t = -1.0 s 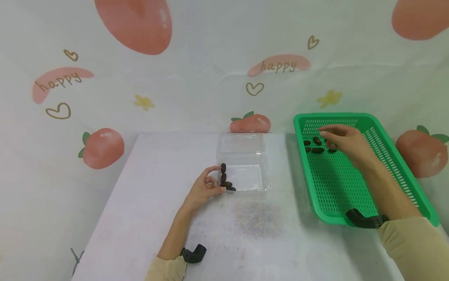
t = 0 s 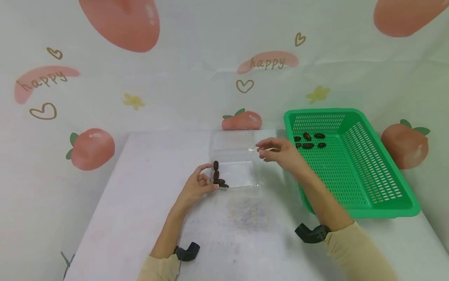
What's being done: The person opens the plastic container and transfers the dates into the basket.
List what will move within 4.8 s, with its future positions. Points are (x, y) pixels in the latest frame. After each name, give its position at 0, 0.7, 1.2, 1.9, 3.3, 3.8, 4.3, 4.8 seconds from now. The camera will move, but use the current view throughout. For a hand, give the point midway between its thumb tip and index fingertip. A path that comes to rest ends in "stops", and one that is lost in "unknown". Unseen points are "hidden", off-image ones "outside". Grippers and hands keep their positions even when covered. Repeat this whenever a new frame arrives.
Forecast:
dark brown date: (220, 181) (220, 181) (220, 181) (219, 181) (243, 145) (267, 138) (289, 134) (304, 132)
right hand: (257, 150) (226, 167) (221, 177) (217, 183) (242, 146) (269, 138) (291, 133) (306, 132)

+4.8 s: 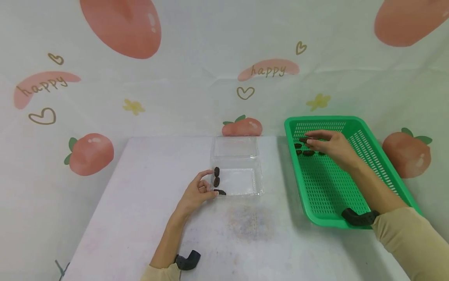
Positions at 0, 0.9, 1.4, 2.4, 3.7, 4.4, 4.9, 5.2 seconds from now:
dark brown date: (304, 140) (302, 157) (302, 161) stops
right hand: (307, 139) (303, 157) (303, 160) (296, 141) (240, 171) (223, 183) (218, 192) (218, 194)

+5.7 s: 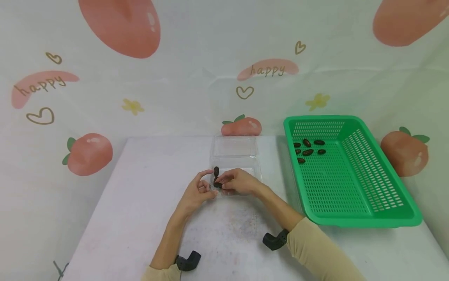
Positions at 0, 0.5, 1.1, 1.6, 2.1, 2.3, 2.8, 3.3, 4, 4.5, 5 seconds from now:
dark brown date: (219, 185) (222, 174) (244, 160) (270, 150) (292, 142) (298, 143) (309, 146) (310, 157) stops
right hand: (217, 186) (222, 175) (246, 159) (272, 150) (295, 141) (301, 141) (314, 145) (315, 156) (317, 149) (308, 140) (288, 142)

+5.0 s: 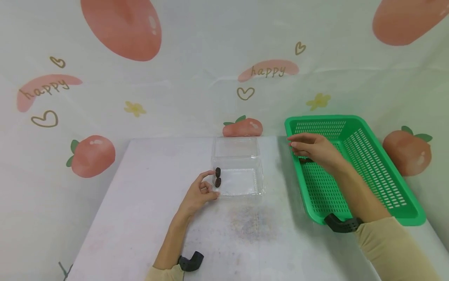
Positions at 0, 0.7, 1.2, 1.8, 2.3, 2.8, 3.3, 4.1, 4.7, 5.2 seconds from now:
dark brown date: (217, 182) (217, 182) (217, 182) (217, 182) (218, 184) (218, 183) (218, 183) (230, 171) (259, 159) (291, 148)
right hand: (289, 142) (248, 153) (229, 162) (223, 174) (217, 183) (216, 186) (217, 182) (230, 171) (260, 159) (291, 149)

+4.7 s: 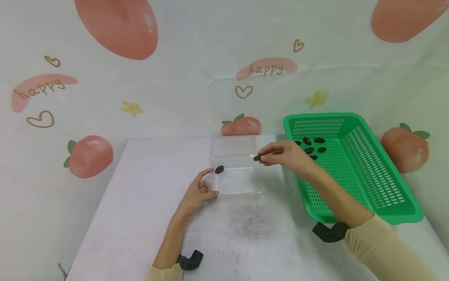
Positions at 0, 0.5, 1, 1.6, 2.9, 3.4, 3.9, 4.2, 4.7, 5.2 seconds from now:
dark brown date: (258, 158) (290, 146) (310, 142) (323, 150) (323, 157) stops
right hand: (259, 157) (290, 147) (313, 141) (324, 149) (325, 144) (313, 138) (288, 136) (270, 138) (241, 148) (226, 160)

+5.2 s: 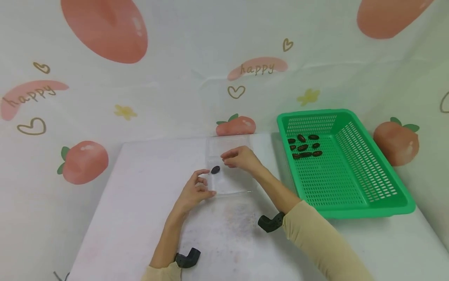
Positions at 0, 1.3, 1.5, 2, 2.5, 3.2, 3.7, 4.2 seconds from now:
dark brown date: (215, 169) (215, 173) (216, 173) (220, 166) (235, 155) (273, 144) (296, 145) (298, 156)
right hand: (221, 160) (215, 174) (216, 173) (221, 166) (235, 153) (275, 142) (301, 144) (302, 155)

